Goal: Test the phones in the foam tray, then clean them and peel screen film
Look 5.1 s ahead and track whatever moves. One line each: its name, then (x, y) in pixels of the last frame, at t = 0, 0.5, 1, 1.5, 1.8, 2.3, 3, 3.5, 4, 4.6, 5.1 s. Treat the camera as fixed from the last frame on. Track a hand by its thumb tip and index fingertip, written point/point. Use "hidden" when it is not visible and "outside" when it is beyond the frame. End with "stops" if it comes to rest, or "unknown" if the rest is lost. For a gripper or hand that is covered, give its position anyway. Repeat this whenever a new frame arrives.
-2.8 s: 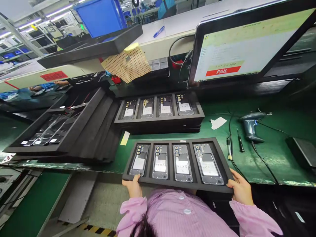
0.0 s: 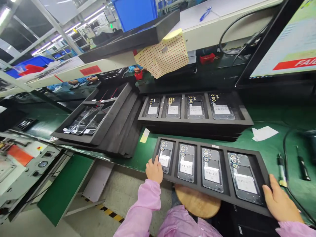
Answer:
black foam tray: (199, 168) (196, 159) (196, 158) (197, 157) (196, 156) (197, 157) (198, 160) stops
black smartphone: (165, 157) (165, 157) (165, 157) (165, 157) (165, 157) (165, 157) (165, 157) (165, 157) (165, 157) (166, 149) (166, 146)
black smartphone: (244, 177) (244, 177) (244, 177) (244, 177) (244, 177) (244, 177) (244, 177) (244, 177) (244, 177) (239, 169) (242, 169)
left hand: (157, 162)/(156, 156) (158, 152)/(160, 151) (161, 151)/(159, 148) (160, 150)/(158, 147) (161, 149)/(158, 146) (162, 148)/(160, 144) (162, 148)/(161, 145) (164, 149)/(161, 145) (163, 147)/(160, 145) (163, 150)/(164, 150) (165, 151)/(164, 150)
right hand: (262, 183)/(267, 174) (261, 181)/(255, 175) (256, 182)/(254, 177) (250, 180)/(252, 180) (251, 181)/(250, 180) (253, 181)/(251, 178) (254, 180)/(251, 177) (254, 181)/(251, 178) (254, 174)/(249, 176) (256, 177)/(248, 177) (255, 177)/(250, 181)

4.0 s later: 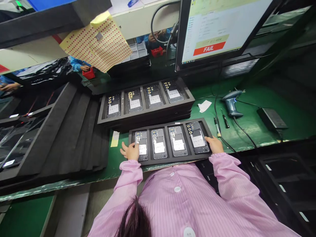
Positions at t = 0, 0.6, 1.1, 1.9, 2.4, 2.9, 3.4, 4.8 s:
black smartphone: (142, 145) (141, 145) (140, 142) (158, 142) (160, 143) (160, 144) (160, 143) (163, 145)
black smartphone: (159, 144) (159, 144) (159, 144) (161, 155) (163, 156) (160, 153) (160, 153) (165, 160)
black smartphone: (178, 141) (178, 141) (178, 141) (177, 154) (177, 153) (176, 151) (176, 152) (166, 163)
black smartphone: (197, 138) (197, 138) (198, 137) (176, 138) (176, 139) (176, 139) (176, 138) (166, 165)
left hand: (136, 144)/(134, 143) (138, 147)/(138, 147) (139, 148)/(138, 147) (157, 145)/(155, 141) (162, 150)/(154, 142) (156, 146)/(152, 139) (155, 143)/(155, 141) (156, 142)/(157, 142)
right hand: (205, 137)/(204, 140) (206, 139)/(203, 141) (206, 139)/(204, 143) (182, 142)/(181, 145) (179, 143)/(184, 140) (180, 143)/(182, 141) (181, 142)/(181, 141) (162, 143)/(162, 142)

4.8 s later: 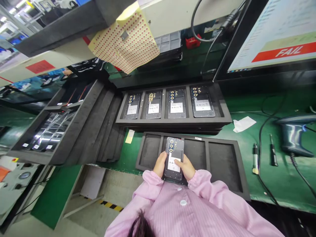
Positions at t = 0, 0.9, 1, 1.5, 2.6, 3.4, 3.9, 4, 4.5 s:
black smartphone: (174, 158) (212, 156) (206, 155) (199, 158) stops
black smartphone: (173, 176) (211, 160) (205, 159) (198, 162) stops
black smartphone: (173, 180) (211, 165) (205, 164) (198, 165) (197, 164) (197, 164) stops
black smartphone: (173, 182) (212, 168) (207, 168) (199, 169) (198, 168) (197, 168) stops
left hand: (168, 153)/(169, 151) (201, 171)/(203, 155) (199, 171)/(196, 154) (180, 153)/(184, 153) (181, 154)/(185, 155) stops
right hand: (174, 158)/(175, 154) (216, 165)/(222, 151) (216, 162)/(220, 151) (214, 162)/(212, 158) (213, 164)/(208, 150) (208, 166)/(210, 145) (212, 172)/(212, 147) (210, 171)/(213, 147) (203, 168)/(211, 147)

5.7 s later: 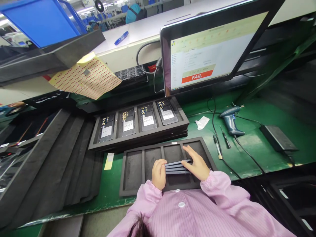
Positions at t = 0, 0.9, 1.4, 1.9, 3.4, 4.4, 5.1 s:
black smartphone: (176, 163) (185, 161) (185, 161) (186, 162) (185, 162) (186, 162) (171, 166)
left hand: (163, 165)/(168, 164) (177, 174)/(182, 168) (179, 175)/(183, 169) (180, 176)/(183, 169) (181, 177)/(183, 169) (181, 177)/(183, 169) (161, 160)/(166, 160)
right hand: (183, 162)/(181, 149) (183, 177)/(181, 175) (180, 176)/(183, 178) (181, 176)/(183, 178) (182, 175)/(183, 177) (183, 174)/(183, 177) (177, 175)/(175, 165)

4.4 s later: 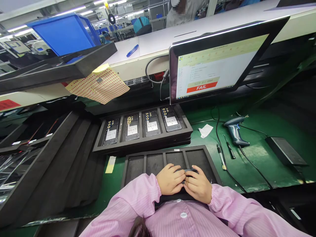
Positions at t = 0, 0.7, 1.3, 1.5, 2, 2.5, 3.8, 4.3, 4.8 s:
black smartphone: (189, 170) (174, 174) (172, 159) (182, 163) (184, 173) (183, 172) (183, 173) (183, 172) (182, 166)
black smartphone: hidden (174, 177) (173, 163) (183, 165) (184, 178) (183, 177) (184, 178) (184, 178) (182, 170)
black smartphone: hidden (174, 181) (173, 165) (183, 168) (184, 182) (183, 181) (184, 182) (184, 182) (183, 173)
black smartphone: hidden (174, 183) (174, 168) (184, 171) (184, 185) (183, 185) (184, 185) (184, 185) (183, 176)
left hand: (183, 186)/(185, 178) (164, 167)/(169, 167) (161, 159)/(165, 158) (172, 161)/(176, 161) (174, 175)/(182, 169) (170, 173)/(178, 165) (171, 175)/(179, 166) (171, 174)/(180, 166) (169, 167)/(180, 166)
right hand: (185, 183)/(186, 187) (179, 183)/(177, 173) (171, 172)/(173, 162) (177, 173)/(179, 162) (194, 175)/(184, 160) (194, 175)/(184, 160) (195, 175)/(183, 161) (195, 174)/(184, 161) (191, 167)/(183, 157)

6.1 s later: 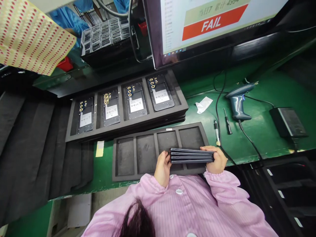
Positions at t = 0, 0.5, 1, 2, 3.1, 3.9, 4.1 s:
black smartphone: (192, 150) (181, 154) (159, 178) (185, 147) (176, 158) stops
black smartphone: (192, 154) (178, 160) (142, 156) (167, 164) (162, 173) (164, 178) (165, 178)
black smartphone: (192, 158) (177, 164) (137, 160) (160, 166) (156, 175) (159, 180) (161, 180)
black smartphone: (192, 161) (176, 167) (132, 164) (156, 168) (153, 176) (155, 181) (156, 181)
white cleaning cloth: (204, 105) (204, 105) (204, 105) (204, 105) (163, 147) (166, 165) (167, 159)
left hand: (164, 151)/(169, 152) (180, 160)/(184, 153) (157, 180)/(172, 163) (162, 158)/(172, 156) (162, 169)/(167, 156) (168, 178)/(165, 159) (169, 179)/(165, 156)
right hand: (214, 153)/(206, 151) (204, 171)/(193, 163) (180, 201)/(179, 192) (181, 144)/(187, 137) (164, 153)/(158, 158) (167, 170)/(160, 177) (169, 165)/(160, 170)

